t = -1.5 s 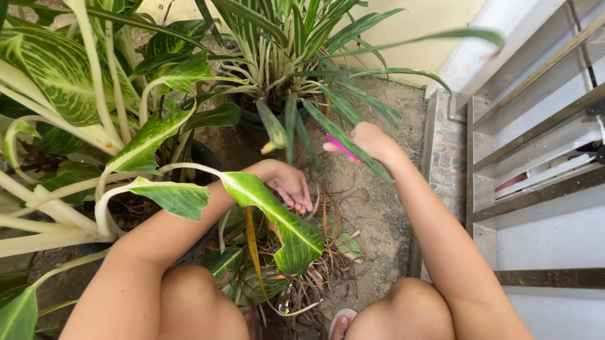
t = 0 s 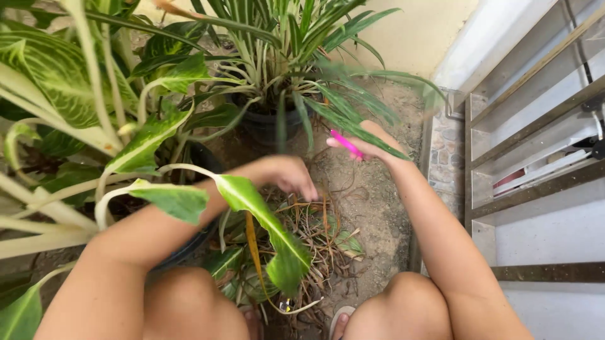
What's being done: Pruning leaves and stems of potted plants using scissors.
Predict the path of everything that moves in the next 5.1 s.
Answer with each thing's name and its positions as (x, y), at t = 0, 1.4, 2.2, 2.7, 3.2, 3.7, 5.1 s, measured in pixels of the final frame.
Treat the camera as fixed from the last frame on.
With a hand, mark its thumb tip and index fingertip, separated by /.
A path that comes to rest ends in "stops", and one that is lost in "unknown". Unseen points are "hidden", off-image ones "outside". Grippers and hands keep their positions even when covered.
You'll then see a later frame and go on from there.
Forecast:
pink-handled scissors: (344, 144) (343, 142) (344, 147) (336, 141) (334, 139) (353, 136) (257, 215)
narrow-leaved plant in black pot: (272, 83) (272, 83) (272, 83) (272, 83) (272, 83) (272, 83) (252, 72)
left hand: (310, 199)/(314, 197) (292, 99)/(305, 85) (304, 196)/(316, 182) (283, 55)/(286, 47) (286, 73)/(288, 76) (293, 225)/(300, 220) (265, 191)/(271, 199)
right hand: (327, 143)/(344, 150) (329, 145)/(353, 159) (330, 150)/(348, 152) (322, 143)/(347, 153) (319, 144)/(341, 152) (339, 137)/(364, 148) (275, 116)/(275, 108)

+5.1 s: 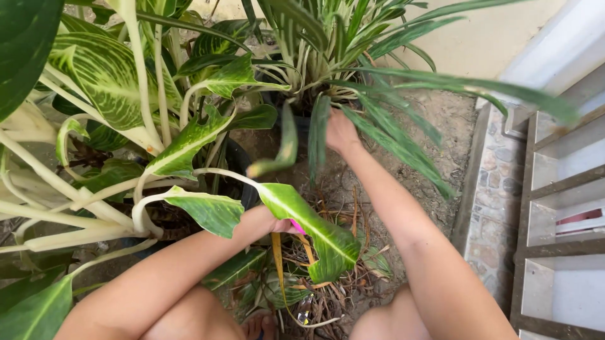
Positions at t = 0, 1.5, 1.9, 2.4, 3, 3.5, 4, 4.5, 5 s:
pink-handled scissors: (295, 226) hidden hidden (329, 201) (322, 175) (295, 168) (287, 204) (311, 194) (304, 166)
narrow-leaved plant in black pot: (307, 80) (318, 77) (321, 74) (320, 66) stops
left hand: (305, 202)/(310, 210) (298, 180)/(301, 185) (293, 181)/(297, 185) (322, 177)/(329, 184) (310, 136)/(321, 146) (309, 151)/(309, 159) (322, 164)/(296, 164) (323, 147)/(329, 159) (318, 143)/(323, 148)
right hand: (323, 125)/(323, 116) (351, 107)/(345, 113) (347, 101)/(340, 110) (322, 195)/(318, 179) (322, 78)/(333, 78) (368, 90)/(366, 92) (367, 261)/(367, 261) (320, 83)/(324, 45) (371, 257)/(357, 244)

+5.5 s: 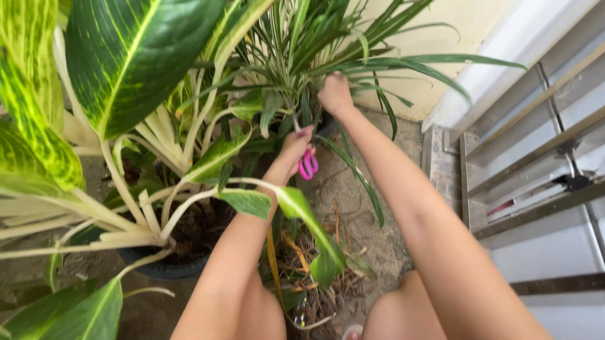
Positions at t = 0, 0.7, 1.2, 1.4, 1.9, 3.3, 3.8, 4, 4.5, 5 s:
pink-handled scissors: (304, 153) (288, 156) (284, 155) (284, 154) (283, 152) (292, 133) (284, 134) (280, 135) hidden hidden
left hand: (310, 131)/(314, 127) (291, 132)/(293, 131) (294, 131)/(295, 127) (291, 131)/(292, 126) (288, 129)/(289, 125) (311, 150)/(286, 140) (290, 142)/(278, 133) (288, 141)/(276, 139) (288, 142)/(277, 140) (289, 141)/(277, 131)
right hand: (325, 88)/(325, 86) (341, 71)/(334, 74) (328, 245)/(324, 241) (331, 150)/(322, 156) (316, 105)/(320, 111) (324, 136)/(323, 137) (337, 154)/(339, 152) (313, 114)/(320, 118) (328, 109)/(325, 111) (338, 215)/(327, 198)

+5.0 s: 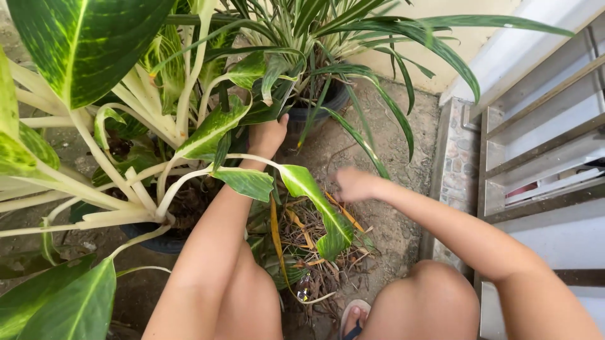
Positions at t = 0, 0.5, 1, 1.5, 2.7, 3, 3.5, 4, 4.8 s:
pink-handled scissors: hidden hidden hidden hidden hidden hidden (284, 111) (290, 110) (299, 110)
left hand: (288, 115)/(275, 104) (283, 109)/(272, 106) (288, 114)/(278, 111) (291, 121)/(281, 115) (294, 122)/(280, 124) (291, 124)/(282, 121) (291, 124)/(283, 120) (284, 116)/(283, 117) (300, 113)/(300, 110)
right hand: (338, 195)/(327, 177) (305, 83)/(317, 85) (320, 80)/(335, 72) (338, 75)/(340, 72) (329, 98)/(326, 99) (376, 54)/(367, 58) (319, 137)/(310, 138) (303, 83)/(305, 87) (284, 136)/(278, 129)

